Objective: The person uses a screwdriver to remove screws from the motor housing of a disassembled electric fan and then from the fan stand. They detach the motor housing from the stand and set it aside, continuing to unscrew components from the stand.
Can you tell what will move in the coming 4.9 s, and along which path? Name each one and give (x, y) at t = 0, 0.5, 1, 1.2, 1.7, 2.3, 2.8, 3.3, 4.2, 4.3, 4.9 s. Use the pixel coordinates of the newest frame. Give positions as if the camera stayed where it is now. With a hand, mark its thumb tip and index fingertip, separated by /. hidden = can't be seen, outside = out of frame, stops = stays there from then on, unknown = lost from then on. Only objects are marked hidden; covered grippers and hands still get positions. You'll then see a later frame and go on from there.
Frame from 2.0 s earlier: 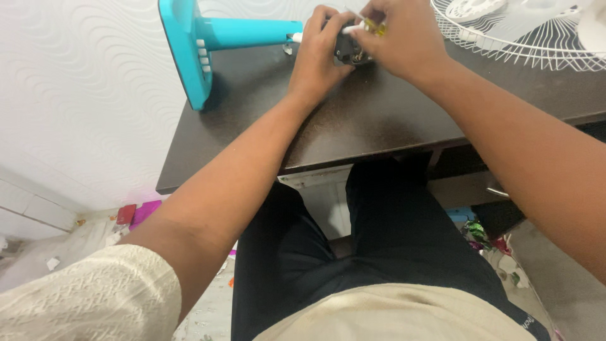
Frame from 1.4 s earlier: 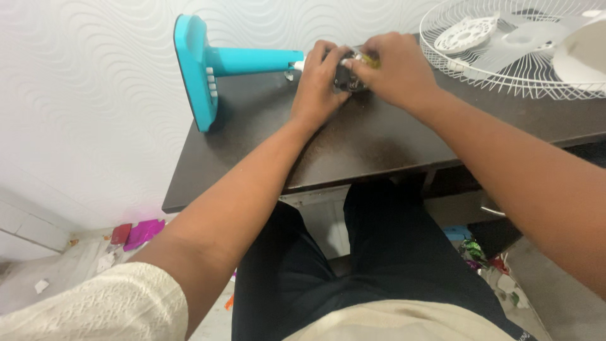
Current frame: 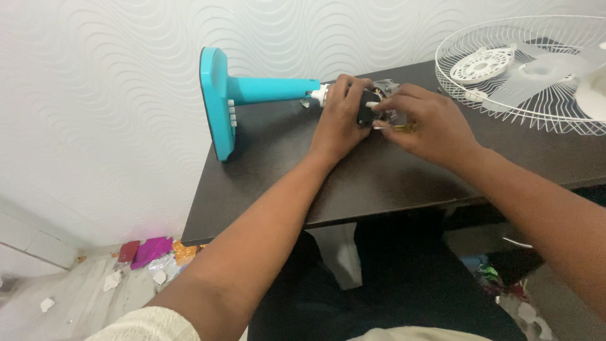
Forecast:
grey metal fan motor: (373, 104) (375, 106) (385, 99) (384, 97) (387, 94) (390, 91) (390, 92) (392, 91) (380, 94) stops
yellow-handled screwdriver: (401, 127) (416, 103) (416, 110) (406, 114) (396, 116) (392, 121) (398, 118) (405, 110) (401, 120) (397, 125) (401, 117)
left hand: (371, 121)/(370, 84) (380, 126)/(359, 86) (369, 119)/(371, 85) (370, 114)/(370, 87) (371, 115)/(367, 92) (371, 113)/(369, 92) (369, 110)/(367, 96) (373, 106)/(370, 96) (368, 102)/(357, 98) (367, 103)/(357, 99) (369, 109)/(350, 103)
right hand: (381, 125)/(380, 112) (389, 111)/(395, 105) (387, 121)/(399, 114) (380, 120)/(392, 117) (371, 126)/(387, 127) (377, 121)/(391, 118) (380, 120)/(381, 112) (386, 103)/(389, 113) (388, 119)/(383, 113) (383, 118)/(388, 106) (385, 110)/(391, 105)

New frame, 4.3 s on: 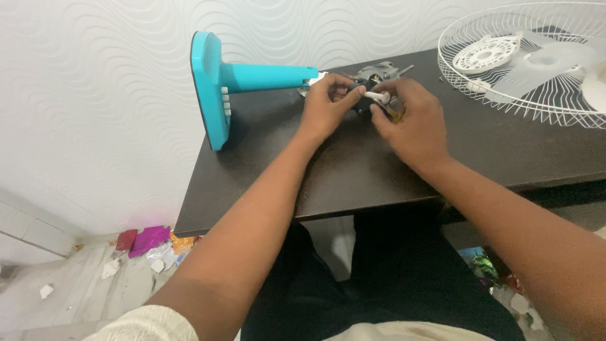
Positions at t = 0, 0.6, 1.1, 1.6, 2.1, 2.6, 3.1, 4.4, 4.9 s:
turquoise fan stand: (237, 79) (237, 79) (237, 79) (237, 79) (237, 79) (237, 79) (237, 79) (249, 85) (254, 77)
grey metal fan motor: (375, 81) (374, 81) (375, 82) (375, 81) (377, 82) (372, 84) (372, 82) (394, 68) (395, 64)
yellow-handled screwdriver: (393, 114) (398, 105) (402, 103) (397, 106) (401, 101) (434, 77) (419, 95) (415, 83) (421, 63)
left hand: (364, 90)/(353, 87) (365, 97)/(346, 91) (363, 94)/(349, 85) (361, 94)/(347, 81) (358, 92)/(346, 82) (328, 80)/(325, 77) (304, 84)/(297, 74) (304, 102)/(309, 81) (314, 103)/(323, 76)
right hand: (378, 107)/(383, 94) (381, 99)/(388, 93) (377, 105)/(382, 94) (377, 112)/(378, 100) (382, 93)/(385, 107) (426, 82)/(424, 65) (411, 100)/(423, 98) (407, 83)/(422, 95) (406, 69)/(408, 82)

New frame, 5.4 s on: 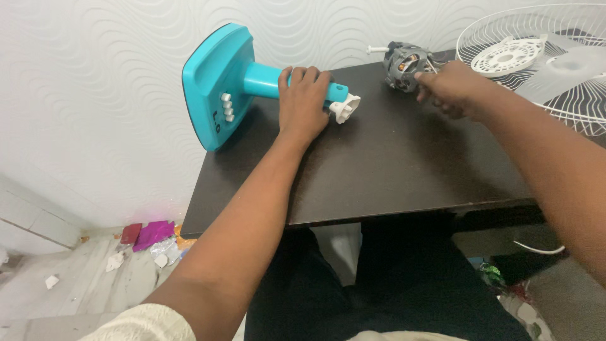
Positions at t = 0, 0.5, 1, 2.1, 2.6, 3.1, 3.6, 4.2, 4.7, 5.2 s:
turquoise fan stand: (254, 81) (262, 79) (260, 82) (261, 79) (258, 81) (260, 81) (262, 82) (260, 80) (268, 83) (278, 73)
grey metal fan motor: (406, 67) (412, 64) (397, 60) (545, 51) (512, 58) (512, 59) (521, 74) stops
yellow-handled screwdriver: (434, 68) (430, 59) (400, 59) (554, 32) (534, 40) (535, 53) (395, 90) (399, 94) (406, 89) (418, 81)
left hand: (321, 109)/(329, 80) (333, 109)/(342, 77) (325, 105)/(338, 82) (327, 105)/(340, 80) (325, 107)/(338, 82) (326, 110)/(339, 82) (327, 99)/(341, 75) (326, 101)/(344, 75) (331, 93)/(349, 73) (346, 105)/(342, 66)
right hand: (418, 75)/(431, 99) (400, 83)/(435, 47) (385, 89)/(404, 38) (544, 78)/(551, 32) (513, 88)/(526, 35) (519, 96)/(537, 39) (382, 108)/(391, 92) (379, 106)/(403, 91) (381, 103)/(389, 91) (393, 92)/(401, 82)

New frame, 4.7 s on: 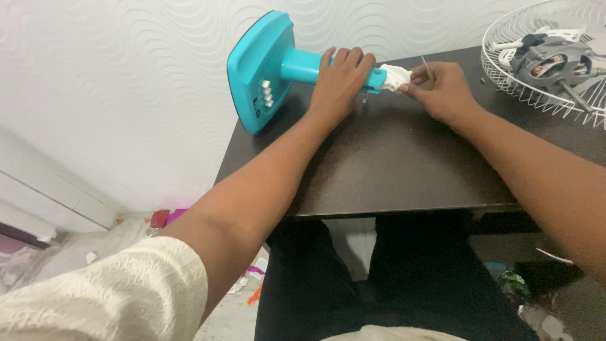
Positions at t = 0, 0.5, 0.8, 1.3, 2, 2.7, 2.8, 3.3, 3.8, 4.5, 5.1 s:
turquoise fan stand: (291, 66) (300, 56) (306, 52) (307, 56) (302, 56) (303, 47) (303, 45) (300, 48) (299, 57) (292, 63) (293, 63)
yellow-handled screwdriver: (430, 76) (443, 68) (417, 70) (420, 81) (419, 84) (422, 80) (419, 73) (405, 68) (405, 84) (417, 87) (418, 86)
left hand: (352, 79)/(371, 58) (367, 91)/(365, 52) (361, 85)/(369, 47) (356, 74)/(369, 47) (356, 81)/(368, 42) (363, 92)/(371, 50) (365, 88)/(374, 47) (365, 91)/(371, 48) (362, 97)/(369, 52) (367, 93)/(368, 55) (368, 93)/(369, 57)
right hand: (403, 90)/(412, 78) (416, 80)/(426, 69) (419, 79)/(430, 67) (409, 79)/(406, 71) (413, 81)/(410, 77) (406, 75)/(414, 72) (404, 78)/(414, 72) (404, 56)/(420, 57) (400, 91)/(407, 82) (398, 82)/(410, 80) (401, 80)/(408, 79)

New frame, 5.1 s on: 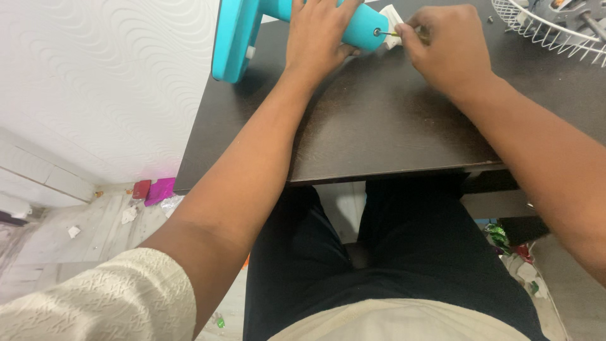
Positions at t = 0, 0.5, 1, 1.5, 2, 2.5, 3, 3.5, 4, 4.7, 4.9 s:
turquoise fan stand: (270, 11) (270, 12) (270, 12) (269, 12) (269, 12) (270, 11) (269, 12) (269, 12) (271, 11) outside outside
yellow-handled screwdriver: (417, 36) (412, 35) (416, 32) (409, 35) (408, 37) (411, 35) (419, 37) (419, 39) (418, 39) (412, 21) (407, 29)
left hand: (358, 48)/(359, 2) (355, 49)/(359, 0) (354, 51)/(358, 0) (356, 50)/(359, 0) (353, 48)/outside (355, 49)/(358, 3) (356, 50)/(359, 3) (355, 49)/(359, 2) (356, 50)/outside (359, 50)/outside (362, 50)/outside
right hand: (397, 29)/(404, 28) (403, 39)/(406, 36) (398, 36)/(406, 30) (399, 43)/(403, 34) (395, 39)/(403, 30) (398, 40)/(407, 32) (398, 34)/(407, 28) (397, 32)/(407, 31) (400, 34)/(411, 32) (398, 33)/(409, 17) (406, 26)/(420, 18)

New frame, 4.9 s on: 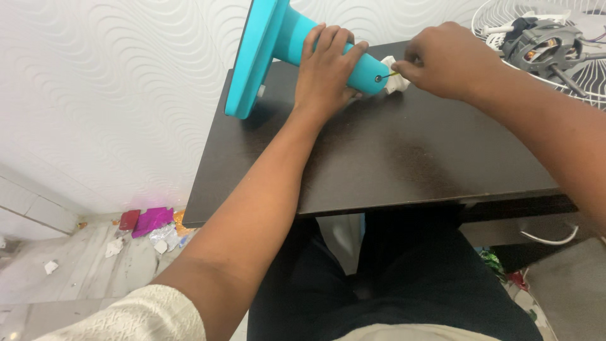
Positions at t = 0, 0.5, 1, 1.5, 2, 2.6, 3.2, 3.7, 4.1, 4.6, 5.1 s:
turquoise fan stand: (289, 41) (286, 45) (287, 46) (289, 44) (285, 71) (299, 73) (298, 73) (297, 74) (295, 73) (296, 72) (299, 69)
yellow-handled screwdriver: (398, 72) (414, 68) (433, 57) (413, 70) (401, 77) (410, 72) (412, 69) (409, 76) (408, 75) (416, 65) (416, 63)
left hand: (358, 89)/(365, 42) (353, 78)/(362, 43) (356, 75)/(367, 45) (354, 62)/(369, 38) (348, 64)/(364, 41) (375, 97)/(384, 49) (382, 99)/(380, 52) (380, 103)/(375, 51) (378, 101)/(383, 48) (379, 100)/(374, 55) (384, 100)/(381, 60)
right hand: (397, 70)/(409, 63) (402, 72)/(409, 63) (401, 80)/(416, 52) (392, 93)/(406, 63) (396, 85)/(408, 68) (392, 75)/(405, 68) (396, 68)/(409, 62) (399, 74)/(407, 64) (388, 75)/(399, 54) (399, 67)/(406, 60) (400, 68)/(402, 65)

